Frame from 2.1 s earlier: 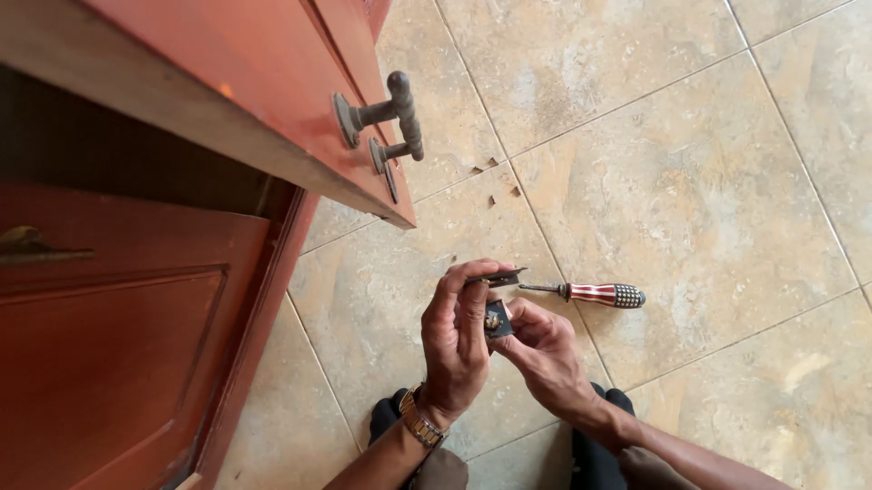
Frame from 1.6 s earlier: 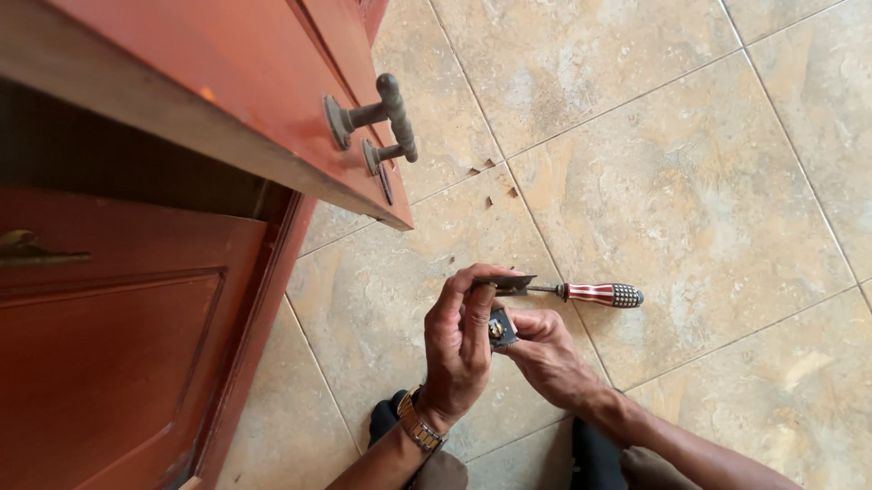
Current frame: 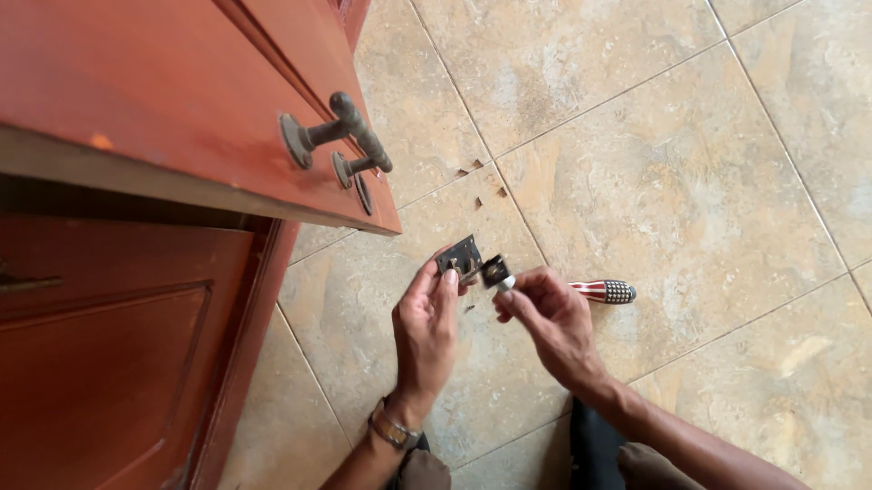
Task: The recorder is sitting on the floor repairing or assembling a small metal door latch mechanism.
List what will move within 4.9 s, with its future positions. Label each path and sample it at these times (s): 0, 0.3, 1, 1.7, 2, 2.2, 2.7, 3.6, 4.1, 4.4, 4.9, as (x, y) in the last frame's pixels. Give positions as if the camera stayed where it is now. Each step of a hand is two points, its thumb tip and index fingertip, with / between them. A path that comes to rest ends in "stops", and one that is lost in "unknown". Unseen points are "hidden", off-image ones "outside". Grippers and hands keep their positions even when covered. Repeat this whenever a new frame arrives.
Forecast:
square black lock housing with silver cylinder: (496, 272) (509, 260) (505, 266) (503, 269) (499, 274) (500, 275) (497, 279) (503, 283) (498, 289) (494, 284) (487, 285)
flat black lock backplate: (458, 257) (479, 274) (484, 287) (486, 287) (480, 285) (481, 287) (480, 289) (497, 275) stops
small brass latch bolt: (469, 271) (481, 290) (487, 292) (486, 291) (485, 293) hidden hidden hidden hidden hidden (493, 295)
left hand: (450, 275)/(459, 250) (469, 281)/(456, 245) (493, 300)/(486, 277) (486, 304)/(484, 273) (471, 286)/(466, 264) (469, 286)/(462, 264) (475, 287)/(467, 278) (467, 280)/(457, 256) (491, 293)/(495, 281) (486, 289)/(487, 276) (482, 301)/(488, 268)
right hand: (508, 297)/(507, 292) (519, 279)/(517, 278) (513, 286)/(512, 283) (513, 286)/(513, 284) (506, 291)/(511, 288) (506, 291)/(512, 289) (503, 295)/(509, 293) (509, 299)/(512, 296) (501, 306)/(507, 299) (492, 309)/(496, 296) (500, 304)/(491, 303)

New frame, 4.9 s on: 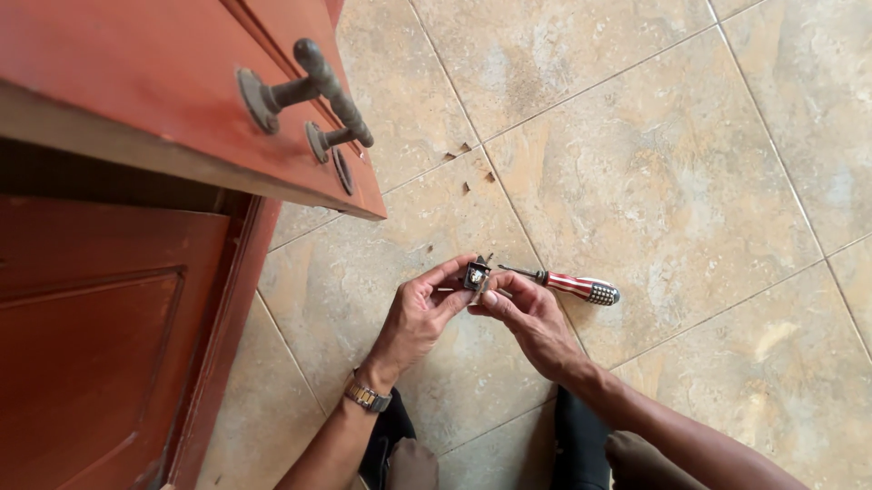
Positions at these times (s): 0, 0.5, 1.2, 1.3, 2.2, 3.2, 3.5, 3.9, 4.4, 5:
small brass latch bolt: (482, 286) (501, 270) (483, 280) (482, 279) (483, 282) (483, 277) (491, 271) (481, 283) (477, 277) (480, 275)
right hand: (489, 296)/(480, 294) (517, 275)/(505, 263) (498, 287)/(494, 282) (498, 286)/(493, 281) (500, 285)/(494, 278) (499, 283)/(494, 272) (505, 282)/(509, 271) (485, 294)/(489, 277) (483, 297)/(479, 282) (487, 290)/(491, 262)

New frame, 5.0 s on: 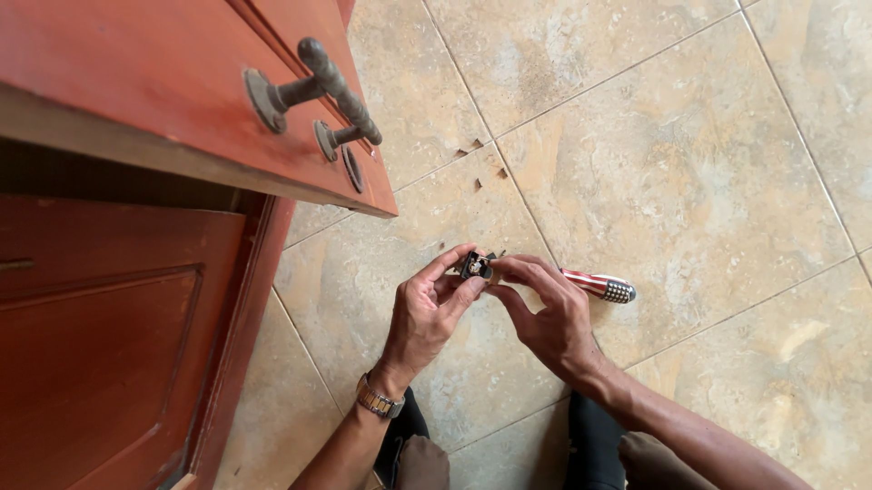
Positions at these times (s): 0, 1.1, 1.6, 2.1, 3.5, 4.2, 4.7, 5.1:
left hand: (478, 281)/(477, 248) (460, 271)/(475, 250) (459, 266)/(472, 256) (456, 266)/(472, 255) (450, 264)/(468, 253) (453, 271)/(469, 253) stops
right hand: (494, 289)/(498, 261) (490, 295)/(490, 271) (489, 296)/(491, 273) (490, 297)/(495, 271) (502, 288)/(497, 274) (510, 272)/(496, 284) (506, 273)/(496, 285) (513, 271)/(505, 276)

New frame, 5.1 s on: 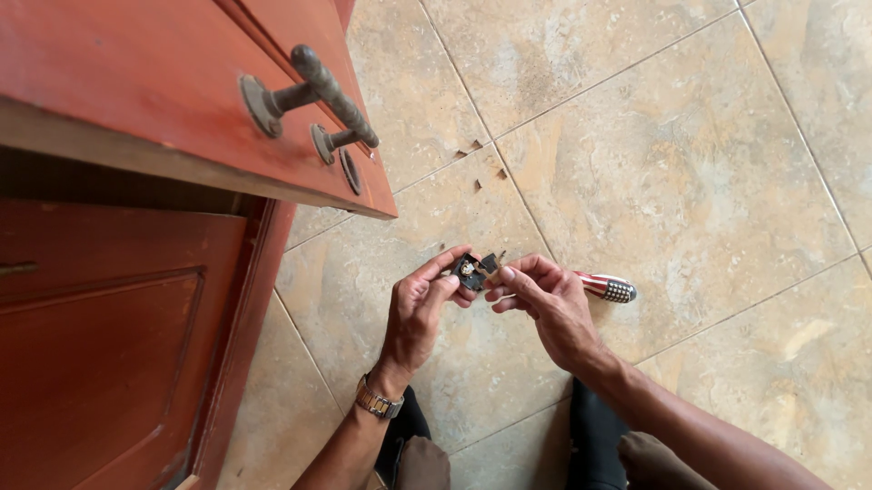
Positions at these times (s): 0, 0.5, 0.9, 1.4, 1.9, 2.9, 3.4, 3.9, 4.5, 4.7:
square black lock housing with silver cylinder: (467, 269) (462, 267) (463, 265) (458, 260) (462, 270) (488, 273) (498, 287) (500, 289) (494, 287) (482, 277)
small brass latch bolt: (488, 275) (489, 271) (497, 281) (490, 294) (498, 249) (500, 240) stops
left hand: (451, 275)/(469, 249) (449, 276)/(468, 248) (458, 280)/(465, 246) (435, 266)/(456, 234) (455, 277)/(464, 241) (490, 290)/(487, 247) (501, 306)/(505, 265) (502, 307)/(508, 268) (496, 309)/(504, 264) (483, 301)/(488, 258)
right hand: (510, 270)/(502, 275) (507, 272)/(499, 264) (515, 274)/(498, 267) (494, 282)/(484, 273) (509, 245)/(499, 229) (491, 284)/(478, 276) (496, 287)/(495, 282) (498, 291)/(482, 296) (496, 298)/(482, 301) (522, 248)/(515, 232)

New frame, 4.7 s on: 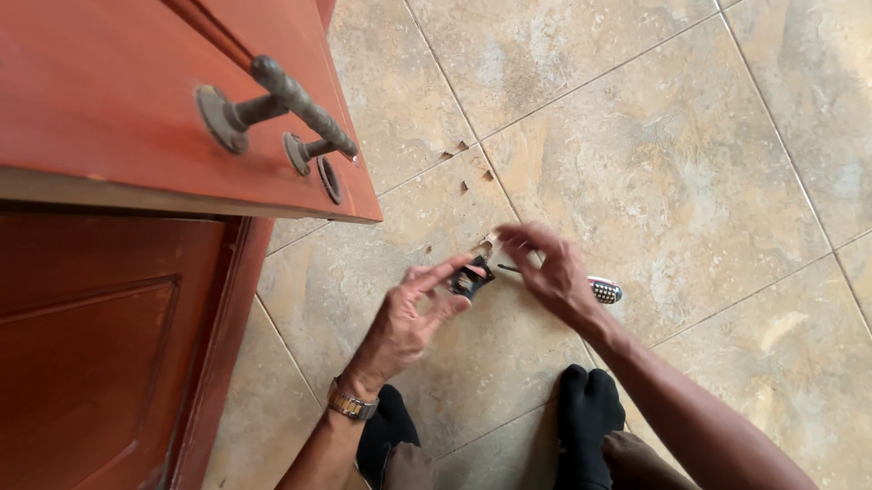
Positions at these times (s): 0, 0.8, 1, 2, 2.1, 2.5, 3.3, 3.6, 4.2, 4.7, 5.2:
square black lock housing with silver cylinder: (466, 282) (435, 268) (438, 270) (440, 272) (440, 272) (445, 274) (445, 275) (443, 274) (444, 273) (448, 280) (446, 283)
small brass latch bolt: (489, 244) (474, 271) (470, 271) (461, 268) (461, 268) (458, 269) (458, 269) (459, 270) (462, 268) (463, 273) (466, 281)
left hand: (467, 306)/(471, 262) (443, 287)/(438, 242) (446, 292)/(439, 246) (450, 295)/(441, 245) (449, 295)/(442, 245) (453, 296)/(444, 247) (454, 295)/(443, 250) (451, 292)/(433, 266) (452, 294)/(439, 275) (453, 303)/(428, 270) (450, 305)/(434, 271)
right hand: (506, 250)/(499, 233) (478, 277)/(474, 262) (479, 280)/(468, 271) (470, 285)/(473, 259) (471, 281)/(474, 257) (468, 284)/(470, 263) (470, 284)/(468, 262) (472, 282)/(467, 265) (473, 280)/(468, 261) (477, 283)/(471, 261) (476, 290)/(470, 264)

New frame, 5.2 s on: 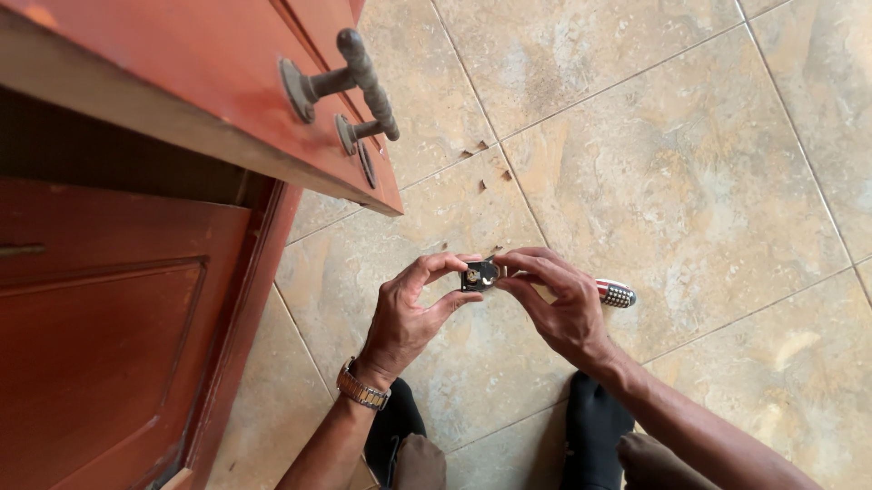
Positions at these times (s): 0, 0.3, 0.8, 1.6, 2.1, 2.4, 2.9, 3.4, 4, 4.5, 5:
small brass latch bolt: (493, 276) (491, 277) (494, 275) (495, 273) (495, 274) (497, 272) (496, 272) (499, 258) (491, 273) (487, 280) (488, 282)
left hand: (478, 298)/(465, 264) (477, 295)/(461, 260) (478, 294)/(466, 274) (477, 294)/(464, 276) (477, 298)/(466, 276) (471, 288)/(463, 269) (475, 291)/(459, 255) (484, 299)/(474, 241) (479, 293)/(474, 245) (461, 273)/(476, 260) (473, 286)/(475, 254)
right hand: (503, 285)/(498, 259) (500, 286)/(497, 259) (501, 286)/(501, 257) (501, 283)/(502, 256) (504, 283)/(503, 255) (505, 281)/(505, 254) (505, 282)/(505, 255) (510, 269)/(507, 245) (502, 285)/(503, 256) (499, 290)/(499, 260) (497, 290)/(495, 261)

